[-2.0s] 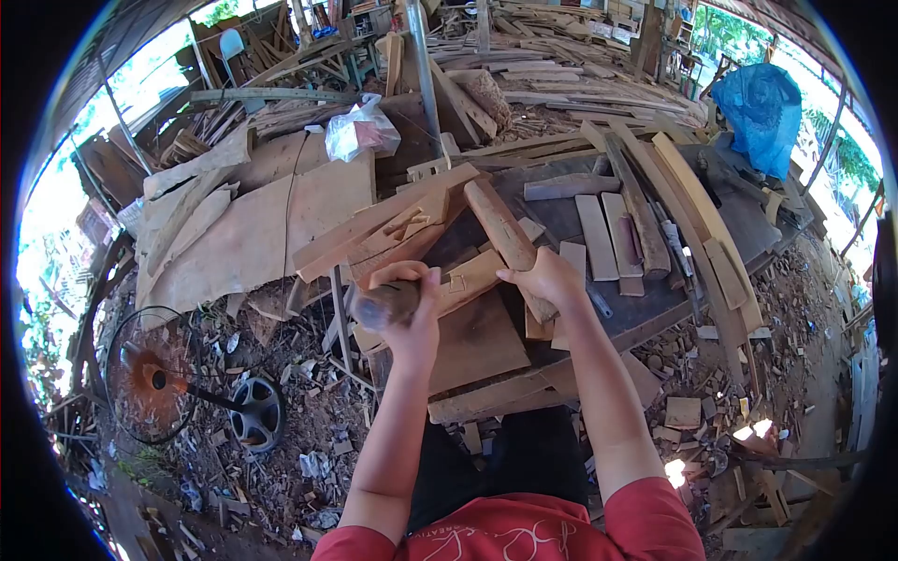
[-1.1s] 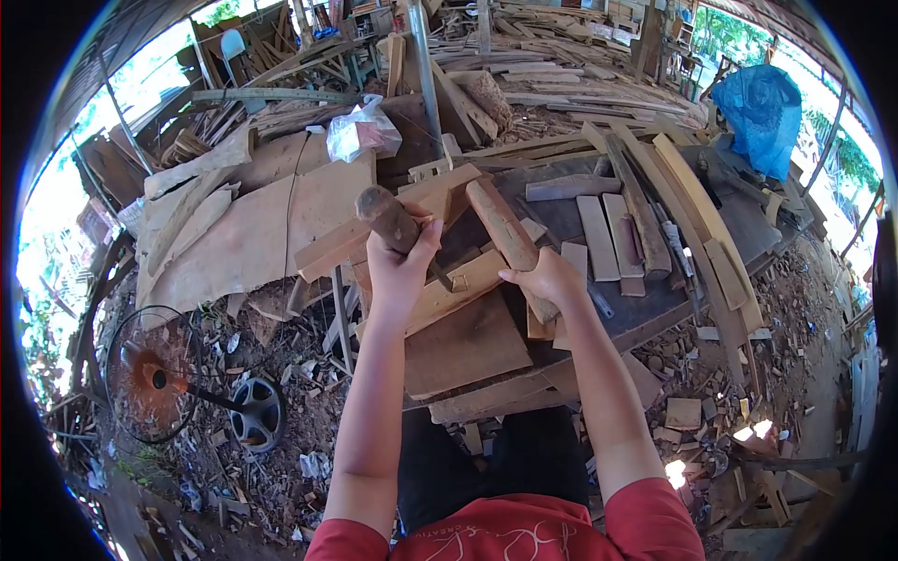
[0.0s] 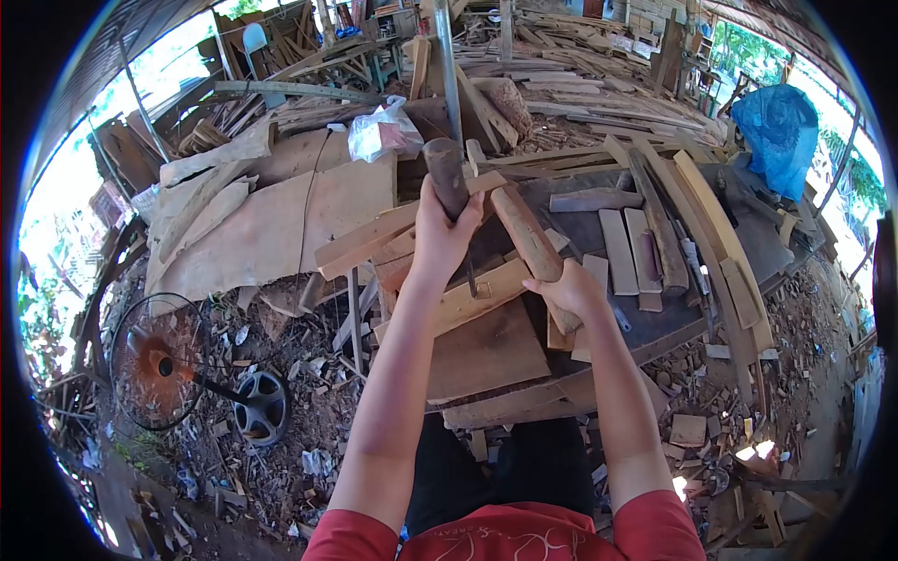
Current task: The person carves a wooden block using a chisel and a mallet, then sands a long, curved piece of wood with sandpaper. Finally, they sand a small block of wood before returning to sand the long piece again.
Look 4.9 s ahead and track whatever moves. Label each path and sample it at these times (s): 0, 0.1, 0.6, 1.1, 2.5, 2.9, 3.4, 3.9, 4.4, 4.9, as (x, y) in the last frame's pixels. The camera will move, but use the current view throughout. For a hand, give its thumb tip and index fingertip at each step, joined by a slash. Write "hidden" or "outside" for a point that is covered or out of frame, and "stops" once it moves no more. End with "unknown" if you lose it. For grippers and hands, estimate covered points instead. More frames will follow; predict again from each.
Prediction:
wooden-handled chisel: (455, 208) (467, 207) (466, 211) (475, 216) (475, 224) (439, 225) (448, 222) (470, 234) (445, 234) (463, 214)
wooden club mallet: (536, 252) (536, 253) (540, 251) (556, 167) (574, 113) (599, 241) (576, 270) stops
left hand: (478, 197)/(459, 184) (490, 197)/(469, 182) (490, 207)/(474, 191) (501, 214)/(479, 198) (500, 218)/(480, 202) (463, 217)/(450, 199) (473, 220)/(457, 204) (492, 259)/(478, 229) (474, 321)/(453, 288) (473, 317)/(448, 285)
right hand: (528, 287)/(565, 275) (527, 286)/(564, 275) (537, 299)/(569, 270) (605, 242)/(613, 188) (621, 219)/(629, 160) (614, 289)/(633, 261) (571, 261)/(590, 249) (428, 205)/(445, 204) (408, 242)/(426, 240) (417, 204)/(444, 210)

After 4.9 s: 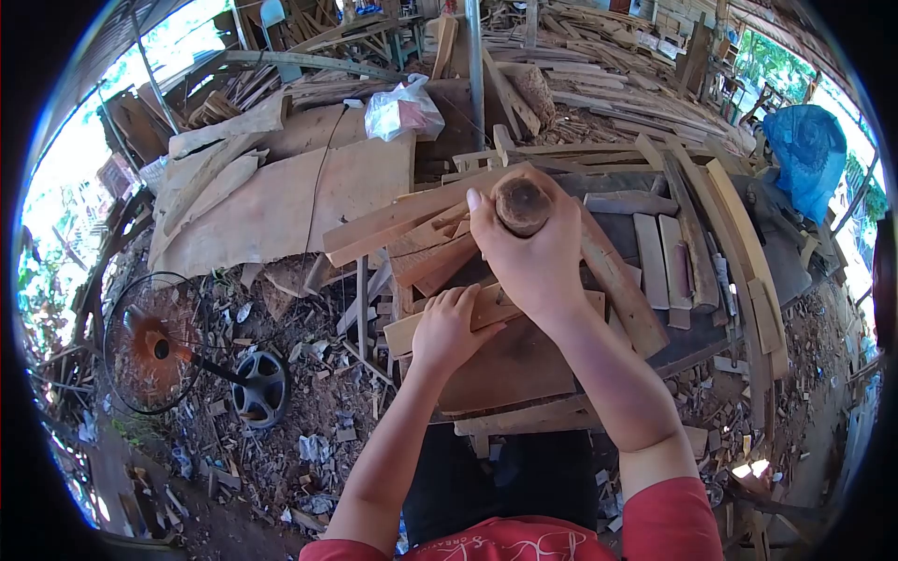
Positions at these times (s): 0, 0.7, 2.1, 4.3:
wooden-handled chisel: (518, 219) (536, 240) (565, 295) (546, 287)
right hand: (462, 201)/(494, 210) (500, 210)/(524, 214) (583, 279)/(600, 281) (581, 279)/(596, 275)

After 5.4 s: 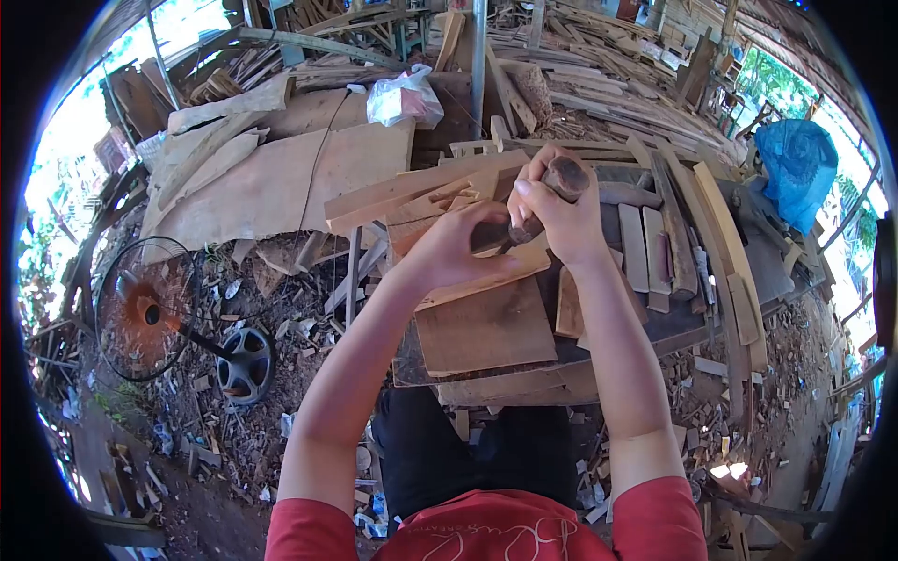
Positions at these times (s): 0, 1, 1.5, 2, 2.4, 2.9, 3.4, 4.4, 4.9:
wooden-handled chisel: (530, 224) (529, 222) (538, 220) (535, 218) (527, 212) (517, 206) (505, 209) (467, 193) (490, 200)
wooden club mallet: (557, 245) (557, 245) (601, 260) (605, 265) (750, 189) (799, 171) (679, 136) (606, 238) (601, 259)
left hand: (511, 264)/(500, 219) (546, 231)/(536, 218) (556, 231)/(540, 213) (557, 230)/(542, 214) (549, 226)/(535, 209) (540, 222)/(528, 205) (534, 215)/(518, 214) (501, 204)/(490, 213) (518, 207)/(501, 208)
right hand: (515, 183)/(529, 188) (552, 212)/(557, 180) (592, 283)/(623, 264) (613, 314)/(635, 297) (716, 238)/(707, 226) (710, 237)/(723, 203) (676, 188)/(700, 155) (608, 282)/(635, 266) (586, 236)/(607, 215)

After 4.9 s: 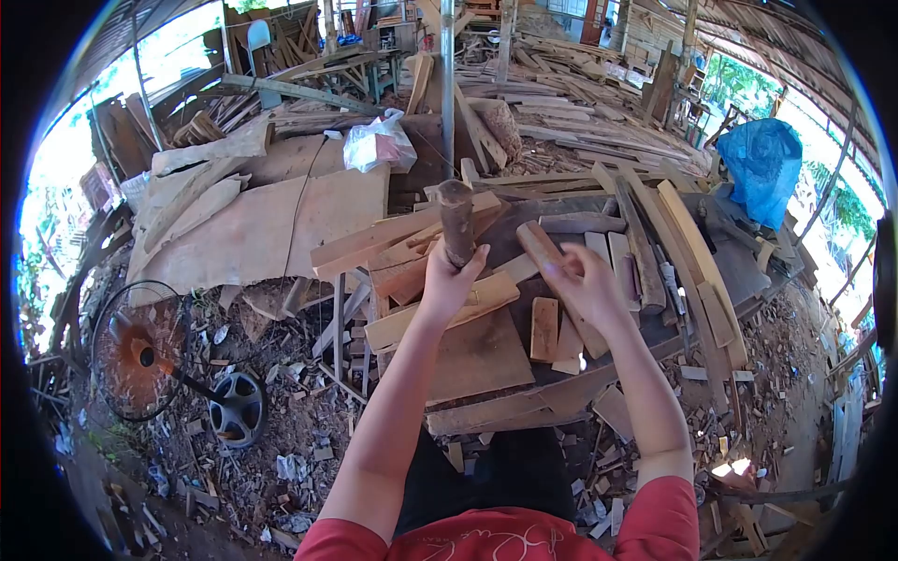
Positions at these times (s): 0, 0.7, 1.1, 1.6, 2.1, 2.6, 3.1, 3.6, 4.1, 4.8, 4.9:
wooden-handled chisel: (459, 244) (487, 240) (464, 246) (544, 256) (484, 240) (467, 233) (474, 224) (455, 223) (447, 222) (455, 226) (461, 225)
pale wooden block with a notch: (450, 309) (435, 313) (425, 308) (421, 310) (425, 310) (426, 310) (428, 309) (430, 307) (437, 304) stops
left hand: (484, 248)/(470, 251) (465, 329)/(438, 294) (467, 320)/(435, 300) (466, 318)/(433, 301) (466, 319)/(434, 297) (466, 319)/(434, 296) (467, 320)/(434, 296) (465, 319)/(433, 297) (466, 318)/(435, 297) stops
right hand: (546, 268)/(567, 247) (478, 223)/(501, 209) (458, 235)/(472, 218) (616, 197)/(595, 208) (509, 157)/(500, 180) (468, 155)/(470, 181) (467, 150)/(474, 170) (432, 153)/(444, 169) (416, 160)/(429, 176) (430, 163)/(445, 178) (439, 162)/(452, 179)

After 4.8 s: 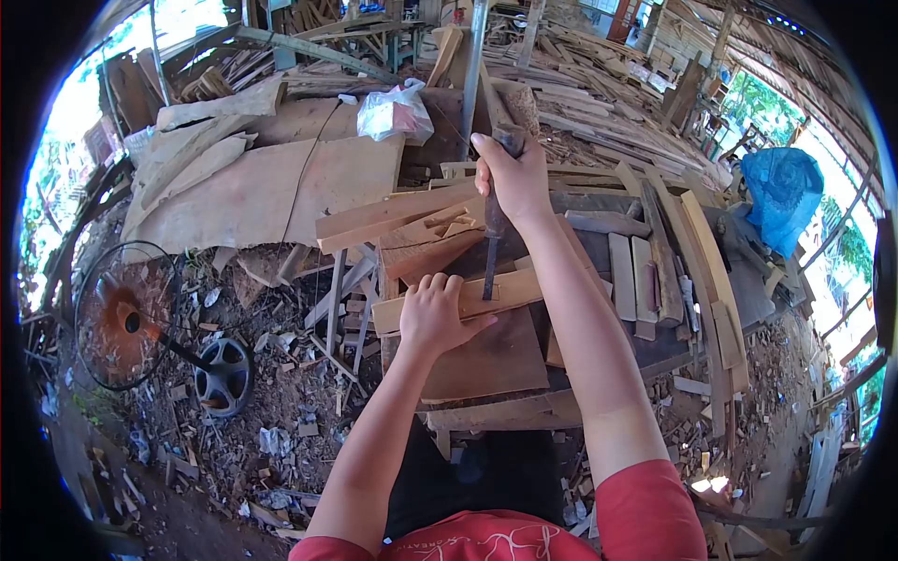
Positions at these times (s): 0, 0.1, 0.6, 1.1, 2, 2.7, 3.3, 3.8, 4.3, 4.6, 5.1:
wooden-handled chisel: (495, 213) (502, 213) (509, 204) (499, 205) (523, 208) (523, 217) (521, 215) (515, 215) (515, 222) stops
wooden club mallet: (585, 269) (585, 269) (585, 269) (585, 269) (694, 145) (620, 171) (718, 100) (713, 121) (627, 226) (591, 282) (584, 286)
left hand: (490, 318)/(455, 284) (490, 318)/(458, 280) (541, 201)/(519, 162) (523, 201)/(501, 191) (545, 207)/(520, 192) (548, 213)/(522, 197) (541, 219)/(522, 199) (535, 221)/(519, 204) stops
right hand: (475, 138)/(489, 157) (487, 139)/(499, 160) (487, 159)/(508, 162) (586, 233)/(607, 219) (684, 188)/(698, 176) (642, 229)/(644, 168) (698, 102)/(701, 94) (684, 123)/(684, 106) (628, 265)/(649, 236) (588, 308)/(609, 287) (564, 202)/(596, 174)

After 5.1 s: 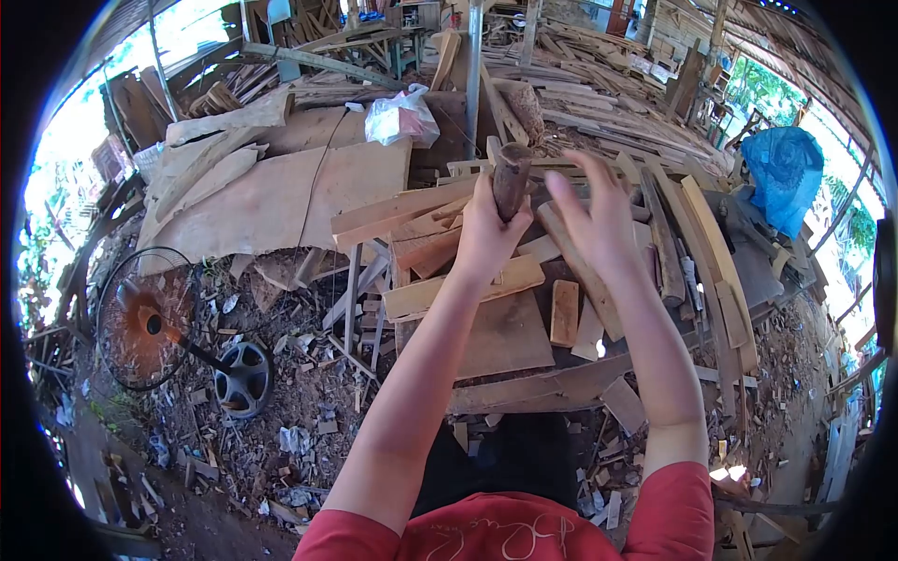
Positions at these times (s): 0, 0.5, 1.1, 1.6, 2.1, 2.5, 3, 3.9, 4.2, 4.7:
wooden-handled chisel: (507, 205) (502, 213) (494, 282) (557, 246) (565, 234) (527, 211) (501, 202) (515, 202) stops
wooden club mallet: (584, 266) (584, 266) (584, 266) (584, 266) (584, 266) (584, 266) (584, 266) (584, 266) (585, 265) (706, 129)
left hand: (526, 207)/(509, 183) (503, 292)/(475, 241) (485, 303)/(469, 266) (489, 300)/(466, 268) (490, 300)/(465, 267) (490, 301)/(465, 267) (489, 304)/(467, 263) (529, 216)/(510, 208) stops
right hand: (546, 180)/(576, 155) (486, 175)/(510, 162) (468, 298)/(481, 260) (619, 204)/(611, 199) (617, 180)/(609, 183) (540, 143)/(540, 159) (482, 145)/(500, 143) (564, 225)/(591, 189) (579, 291)/(602, 267) (682, 150)/(681, 147)

